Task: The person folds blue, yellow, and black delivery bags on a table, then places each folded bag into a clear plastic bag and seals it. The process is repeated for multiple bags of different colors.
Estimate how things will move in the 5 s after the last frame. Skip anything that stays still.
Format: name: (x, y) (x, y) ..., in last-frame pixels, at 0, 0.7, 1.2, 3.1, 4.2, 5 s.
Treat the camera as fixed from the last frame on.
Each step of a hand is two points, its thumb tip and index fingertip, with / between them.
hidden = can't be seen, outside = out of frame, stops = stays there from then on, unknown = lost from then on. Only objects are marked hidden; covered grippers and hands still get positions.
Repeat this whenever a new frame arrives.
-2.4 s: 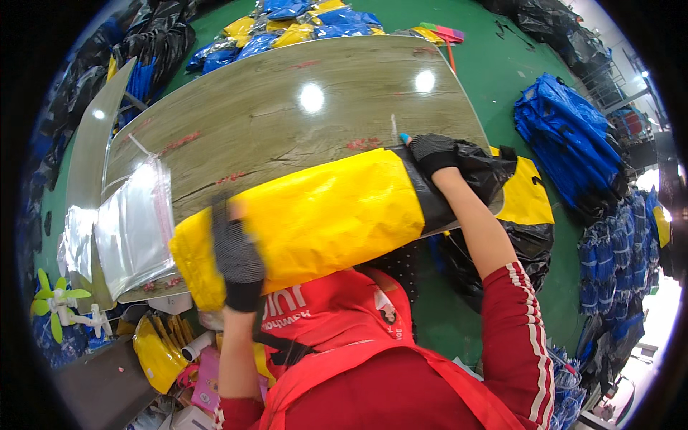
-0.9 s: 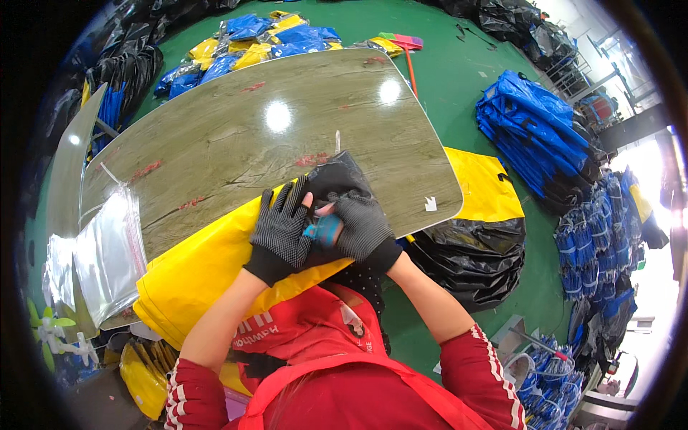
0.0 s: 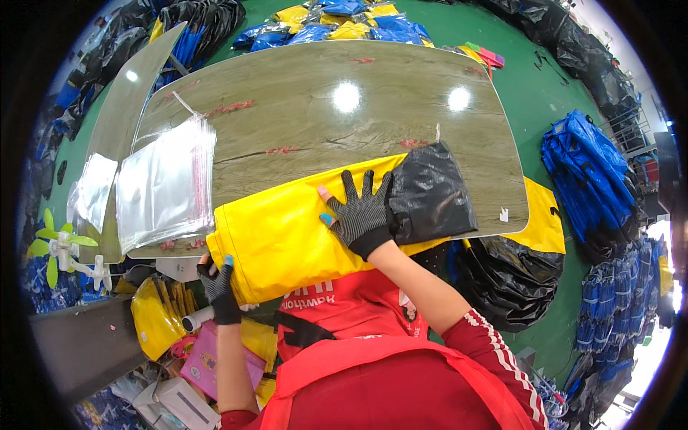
yellow and black delivery bag: (333, 224) (424, 178) (414, 191) (423, 192) (402, 232) (405, 235)
left hand: (228, 260)/(215, 249) (428, 202)/(440, 165) (430, 224)/(446, 195) (304, 198)/(295, 187) (304, 192)/(300, 182) (317, 194)/(318, 183)
right hand: (328, 214)/(329, 186) (362, 248)/(358, 229) (396, 283)/(389, 255) (466, 214)/(457, 199) (450, 228)/(442, 209) (453, 233)/(446, 211)

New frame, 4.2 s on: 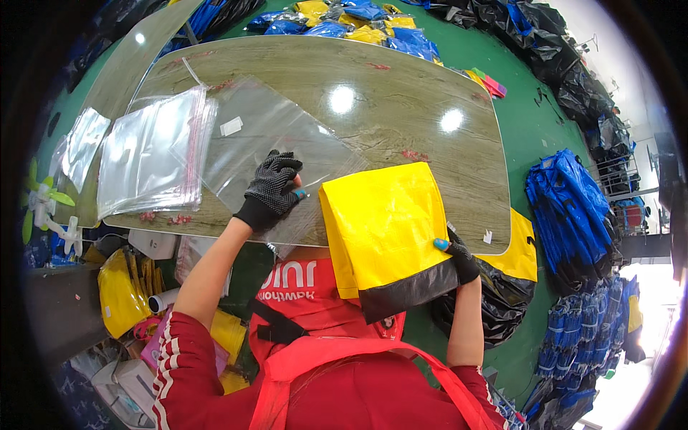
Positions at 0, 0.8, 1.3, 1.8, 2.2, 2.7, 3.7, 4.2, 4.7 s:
yellow and black delivery bag: (389, 239) (391, 242) (395, 233) (314, 261) (316, 261) (316, 263) (332, 275) (362, 283) (363, 291)
clear plastic bag: (282, 159) (284, 158) (283, 161) (288, 160) (319, 151) (326, 153) (354, 172) (396, 196) (385, 207)
left hand: (300, 184)/(298, 173) (312, 188)/(316, 177) (301, 187)/(297, 181) (287, 222)/(288, 214) (281, 228)/(285, 202) (259, 197)/(253, 185) (296, 227)/(296, 213) (315, 284)/(314, 274) (333, 285)/(327, 255)
right hand: (437, 241)/(430, 222) (439, 247)/(433, 225) (440, 239)/(438, 215) (371, 182)/(363, 190) (375, 194)/(367, 197) (371, 212)/(376, 211) (404, 248)/(397, 243) (393, 304)/(394, 295) (409, 290)/(403, 289)

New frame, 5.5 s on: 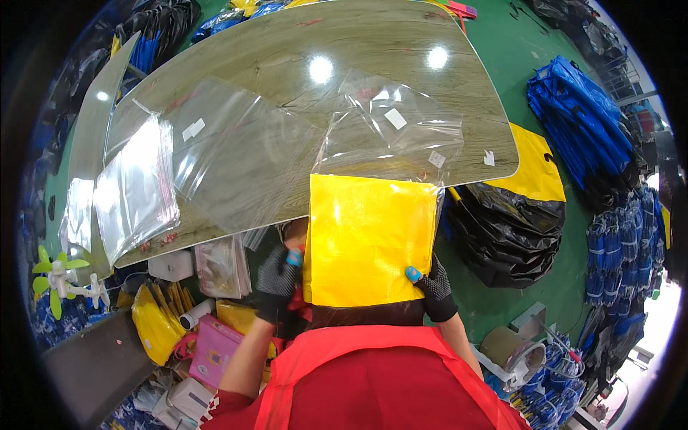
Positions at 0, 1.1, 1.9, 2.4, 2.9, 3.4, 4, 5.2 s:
yellow and black delivery bag: (370, 247) (350, 242) (337, 250) (353, 252) (338, 251) (352, 248) (379, 268) (358, 249)
clear plastic bag: (385, 145) (354, 155) (347, 180) (352, 186) (339, 218) (353, 238) (380, 285) (356, 275)
left hand: (294, 252)/(289, 238) (312, 275)/(302, 243) (300, 272)/(300, 246) (290, 252)/(293, 235) (296, 253)/(299, 228) (307, 250)/(311, 234) (317, 239)/(322, 198) (361, 265)/(353, 225)
right hand: (406, 270)/(413, 244) (383, 302)/(395, 263) (384, 277)/(384, 247) (398, 267)/(396, 242) (388, 263)/(386, 242) (397, 248)/(395, 231) (411, 157)/(387, 158) (372, 230)/(377, 166)

